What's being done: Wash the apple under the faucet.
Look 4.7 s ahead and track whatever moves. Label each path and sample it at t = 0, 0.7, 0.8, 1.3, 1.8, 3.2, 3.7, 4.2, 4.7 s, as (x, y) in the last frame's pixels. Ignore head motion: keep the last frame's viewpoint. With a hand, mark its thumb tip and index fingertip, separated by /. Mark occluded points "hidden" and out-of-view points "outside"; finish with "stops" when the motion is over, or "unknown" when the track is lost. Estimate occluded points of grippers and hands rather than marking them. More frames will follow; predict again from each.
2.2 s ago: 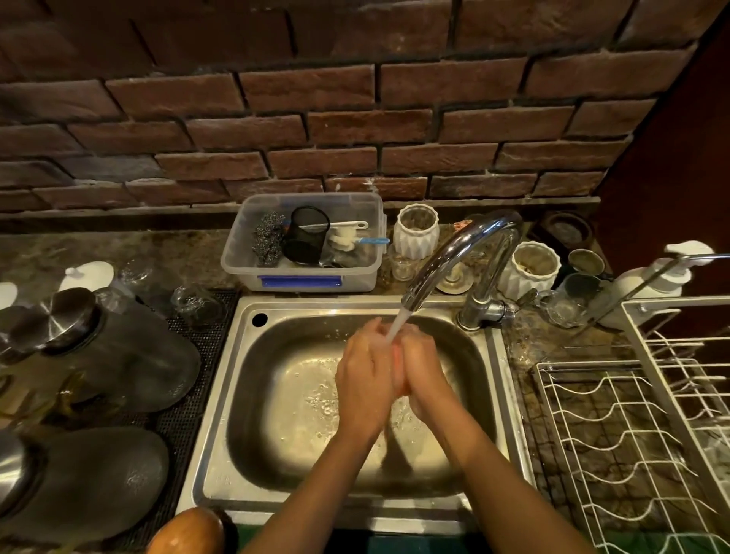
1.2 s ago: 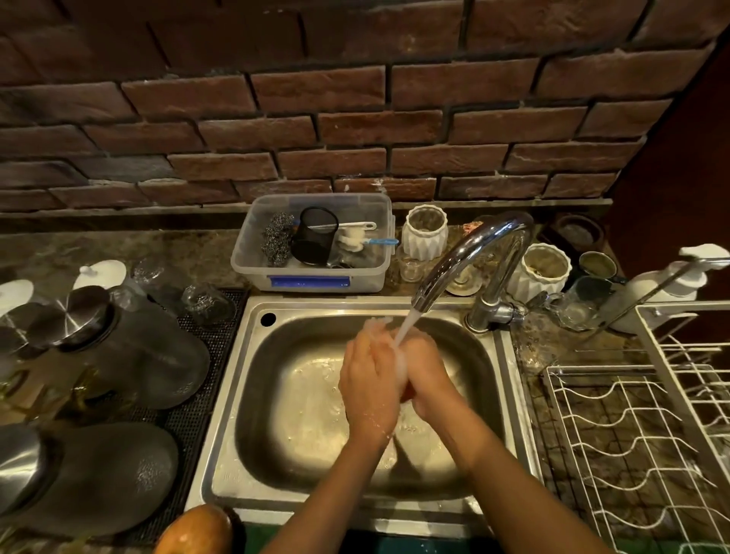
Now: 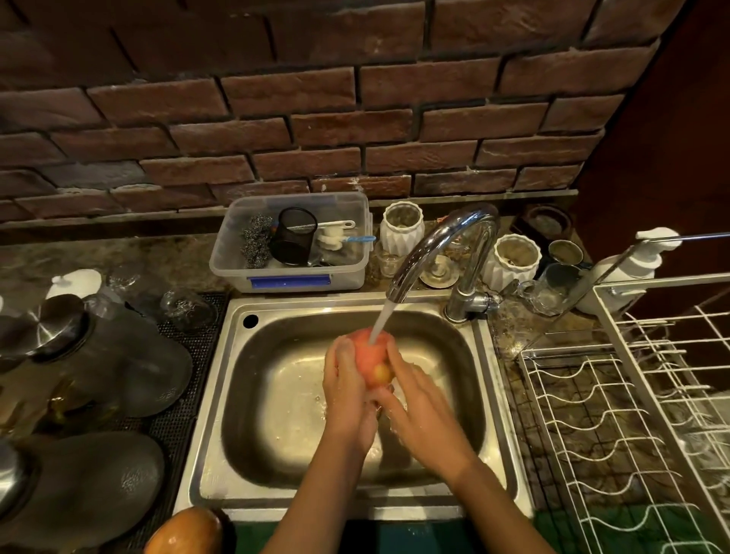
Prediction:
red apple: (371, 358) (369, 370) (366, 371) (341, 437) outside outside stops
yellow-red apple: (185, 539) (185, 539) (185, 539) (185, 539) (185, 539) (216, 484) (367, 359) (384, 369) (367, 367)
left hand: (352, 338)/(361, 334) (354, 355)/(357, 354) (353, 359)/(357, 358) (351, 446)/(331, 416) outside/(303, 553) (250, 497)/(203, 460) (395, 374)/(359, 331) (396, 348)/(368, 323) (349, 330)/(357, 337)
right hand: (381, 386)/(386, 340) (471, 490)/(484, 446) (471, 489)/(485, 445) (475, 486)/(486, 442) (477, 487)/(484, 443) (476, 480)/(486, 439) (467, 482)/(477, 452) (395, 339)/(371, 351) (358, 331)/(353, 328)

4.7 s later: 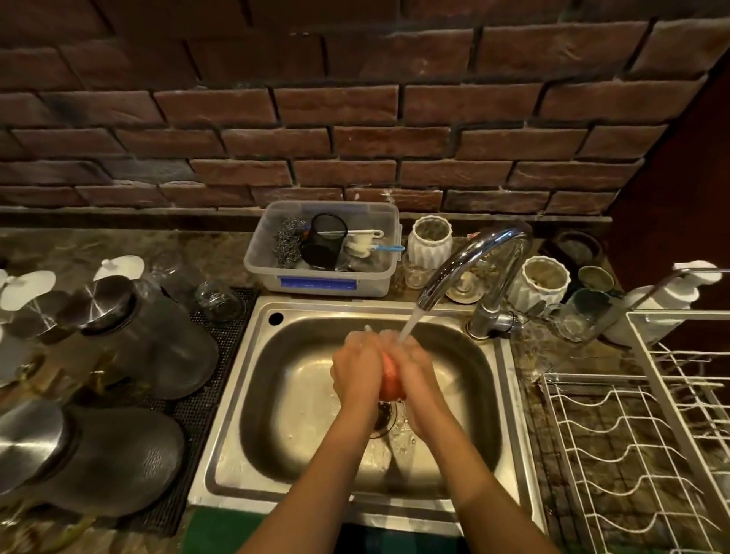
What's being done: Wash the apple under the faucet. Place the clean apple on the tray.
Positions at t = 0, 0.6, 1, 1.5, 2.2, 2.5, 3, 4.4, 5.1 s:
yellow-red apple: (387, 374) (403, 391) (391, 381) (402, 372) (393, 363) (389, 351) (388, 367) outside outside
left hand: (374, 336)/(380, 343) (399, 369)/(401, 353) (376, 344)/(391, 351) (389, 338)/(398, 332) (420, 358)/(386, 327) (412, 341)/(388, 338) (405, 354)/(367, 337) outside outside
right hand: (383, 337)/(378, 333) (392, 352)/(373, 371) (393, 342)/(390, 333) (399, 335)/(384, 345) (417, 329)/(396, 345) (414, 352)/(400, 340) (482, 487)/(496, 447) (489, 504)/(501, 459) (493, 507)/(501, 462)

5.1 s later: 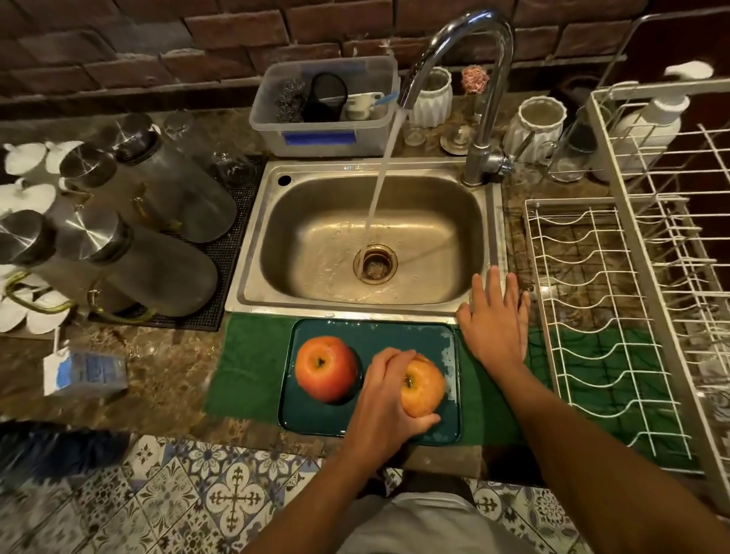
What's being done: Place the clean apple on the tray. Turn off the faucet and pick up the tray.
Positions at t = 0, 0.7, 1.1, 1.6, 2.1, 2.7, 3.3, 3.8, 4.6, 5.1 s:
left hand: (441, 423)/(417, 352) (313, 267)/(295, 234) (328, 294)/(318, 276) (330, 298)/(320, 278) (330, 298)/(318, 281) (328, 298)/(317, 282) (327, 297)/(316, 281) (299, 307)/(288, 290) (310, 349)/(291, 352) (312, 352)/(291, 351)
right hand: (468, 305)/(480, 277) (468, 304)/(479, 277) (469, 302)/(482, 276) (471, 269)/(478, 262) (520, 142)/(493, 154) (532, 133)/(502, 142) (520, 129)/(511, 144) (475, 188)/(466, 196) (422, 367)/(436, 372) (414, 366)/(447, 363)

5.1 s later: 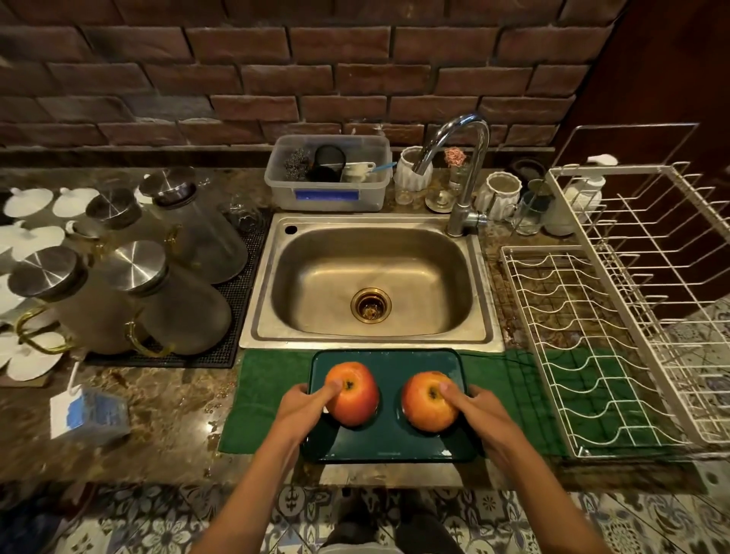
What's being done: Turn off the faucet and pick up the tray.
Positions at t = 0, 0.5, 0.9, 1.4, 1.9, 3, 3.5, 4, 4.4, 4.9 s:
red apple: (351, 394) (341, 357) (323, 264) (301, 141) (286, 96) (470, 72) (643, 91) (668, 103) (653, 133) (642, 140)
yellow-red apple: (430, 402) (426, 363) (420, 271) (421, 146) (414, 102) (595, 76) outside outside outside outside
dark green tray: (389, 406) (382, 371) (375, 287) (364, 177) (353, 139) (512, 119) (664, 134) (681, 145) (672, 167) (663, 174)
left hand: (339, 377)/(309, 383) (328, 341)/(314, 357) (312, 244)/(298, 276) (282, 103)/(255, 148) (265, 49)/(231, 103) (461, 30)/(393, 91) (645, 44)/(526, 108) (671, 56)/(566, 114) (659, 95)/(552, 138) (643, 105)/(536, 133)
right hand: (437, 381)/(455, 384) (433, 344)/(441, 355) (428, 241)/(442, 264) (432, 91)/(458, 128) (428, 35)/(450, 85) outside/(625, 57) outside outside outside outside

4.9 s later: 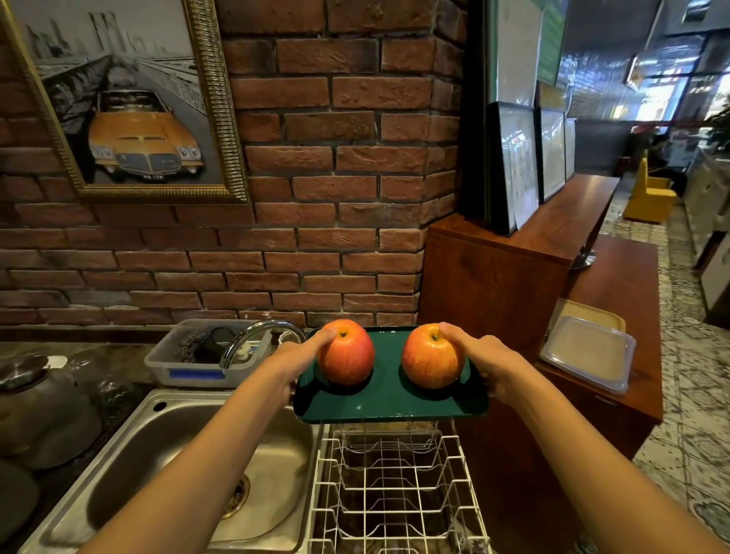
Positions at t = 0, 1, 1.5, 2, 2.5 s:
red apple: (344, 353) (340, 383) (343, 395) stops
yellow-red apple: (432, 356) (433, 387) (438, 399) stops
dark green tray: (390, 376) (389, 409) (392, 421) stops
left hand: (336, 329)/(296, 340) (331, 359)/(302, 379) (334, 373)/(311, 393) (329, 375)/(303, 396) (330, 374)/(304, 396)
right hand: (437, 326)/(462, 346) (437, 357)/(462, 375) (441, 368)/(464, 388) (441, 369)/(459, 395) (444, 365)/(462, 390)

